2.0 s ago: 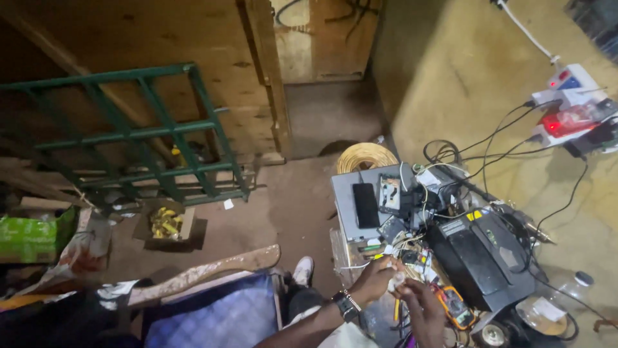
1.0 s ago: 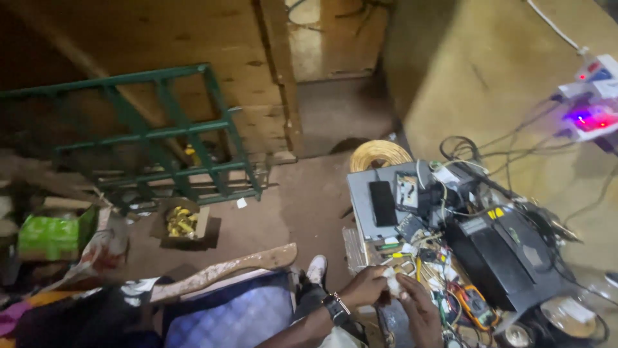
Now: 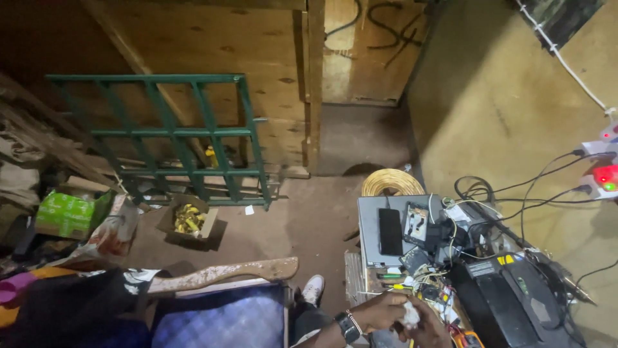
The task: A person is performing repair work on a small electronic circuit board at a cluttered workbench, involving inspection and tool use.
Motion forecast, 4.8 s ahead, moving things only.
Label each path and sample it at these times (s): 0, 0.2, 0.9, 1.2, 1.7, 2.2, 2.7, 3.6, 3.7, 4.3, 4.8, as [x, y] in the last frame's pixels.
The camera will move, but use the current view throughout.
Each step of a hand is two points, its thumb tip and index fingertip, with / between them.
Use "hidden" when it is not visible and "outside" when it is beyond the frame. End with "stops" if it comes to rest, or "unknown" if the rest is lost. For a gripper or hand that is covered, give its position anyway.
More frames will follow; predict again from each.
white cable with small plug end: [410, 314] [418, 308] [402, 301] [391, 295] [371, 289] [355, 252] [346, 219] [339, 235] [338, 238] [326, 231] [323, 229]
left hand: [409, 309]/[417, 312] [414, 303]/[425, 312] [396, 283]/[403, 294] [384, 286]/[395, 286] [368, 282]/[372, 289] [348, 244]/[354, 246] [341, 217]/[350, 205] [339, 235]/[347, 225] [337, 233]/[345, 224] [318, 227]/[324, 215] [326, 219]/[327, 223]
right hand: [415, 318]/[407, 297] [421, 318]/[425, 299] [413, 311]/[414, 294] [398, 305]/[402, 288] [382, 291]/[382, 284] [362, 251]/[362, 246] [351, 227]/[349, 216] [346, 243]/[341, 240] [347, 240]/[342, 235] [335, 237]/[333, 228] [323, 224]/[321, 221]

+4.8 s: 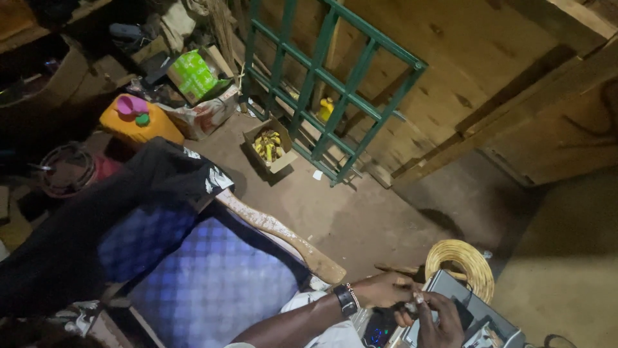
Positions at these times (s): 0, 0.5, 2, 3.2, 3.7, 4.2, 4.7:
white cable with small plug end: [414, 302] [416, 292] [433, 318] [453, 326] [459, 326] [467, 335] outside
left hand: [422, 293]/[420, 296] [419, 288]/[423, 292] [445, 316]/[440, 327] [468, 334]/[442, 336] [467, 329]/[456, 335] [477, 335]/[451, 341] outside
right hand: [421, 300]/[421, 296] [413, 295]/[425, 284] [436, 320]/[439, 312] [447, 333]/[453, 322] [445, 332]/[463, 314] [464, 339]/outside outside

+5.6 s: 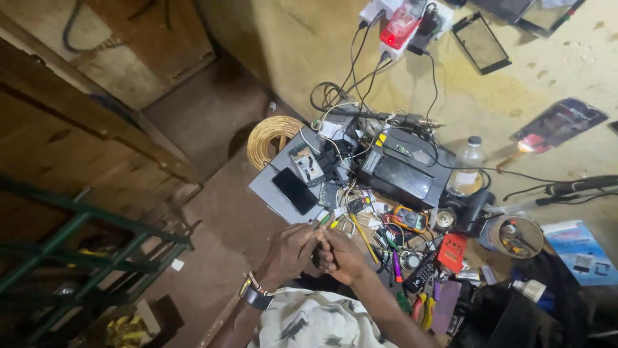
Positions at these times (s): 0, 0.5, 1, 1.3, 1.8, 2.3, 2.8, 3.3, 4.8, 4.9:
white cable with small plug end: [320, 235] [325, 250] [337, 248] [320, 262] [340, 279] [346, 280] [352, 251] [333, 248] stops
red and pink card packet: [452, 251] [452, 251] [452, 251] [452, 251] [452, 251] [452, 251] [452, 251] [452, 251] [428, 252] [408, 266]
left hand: [319, 226]/[306, 248] [327, 247]/[325, 265] [343, 247]/[340, 259] [332, 261]/[328, 267] [366, 283]/[356, 296] [377, 284]/[360, 299] [379, 250]/[371, 267] [409, 264]/[415, 269] [406, 256]/[405, 240] [415, 270]/[419, 246]
right hand: [322, 227]/[325, 243] [334, 259]/[338, 261] [352, 243]/[349, 259] [347, 271]/[343, 277] [360, 294]/[360, 292] [368, 294]/[377, 291] [371, 269]/[387, 265] [408, 264]/[412, 269] [454, 262]/[451, 255] [426, 267]/[422, 259]

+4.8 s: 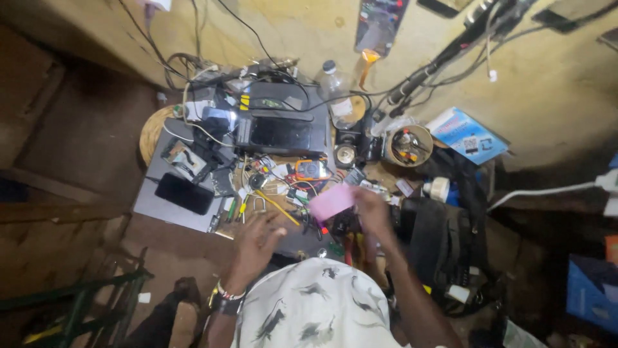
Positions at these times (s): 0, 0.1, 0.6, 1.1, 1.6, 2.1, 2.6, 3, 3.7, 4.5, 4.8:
red and pink card packet: [331, 202] [304, 231] [264, 242] [243, 251] [243, 238] [240, 239] [261, 231] [257, 238] [258, 233] [254, 239] [252, 243]
small dark phone body: [354, 178] [354, 178] [354, 178] [351, 178] [392, 185] [391, 176] stops
small white packet with red stripe: [375, 189] [375, 189] [375, 189] [375, 189] [375, 189] [375, 189] [362, 195] [387, 182] [411, 183] stops
left hand: [284, 231]/[281, 213] [302, 238]/[298, 213] [258, 243]/[251, 244] [237, 256]/[229, 263] [241, 242]/[236, 248] [243, 244]/[247, 241] [264, 239]/[272, 232] [261, 244]/[266, 240] [261, 240]/[269, 231] [257, 244]/[258, 244] [256, 246]/[261, 243]
right hand: [355, 202]/[350, 196] [322, 224]/[315, 218] [341, 203]/[339, 201] [351, 183]/[360, 173] [403, 183]/[405, 179] [399, 185]/[399, 172] [364, 202]/[363, 190] [386, 180]/[397, 182] [366, 206]/[369, 197] [365, 204]/[366, 191] [384, 195]/[382, 194]

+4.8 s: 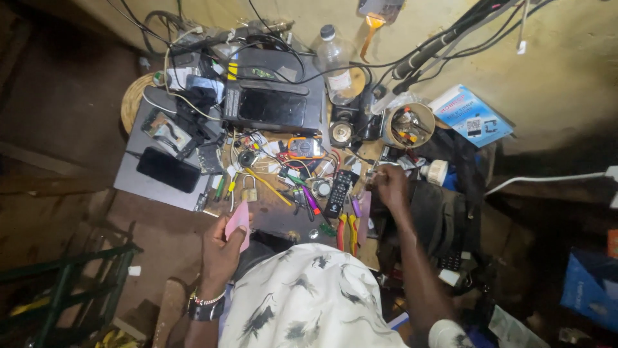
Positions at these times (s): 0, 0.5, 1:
right hand: [380, 175]/[377, 174] [374, 236]/[374, 236] [365, 226]/[362, 229]

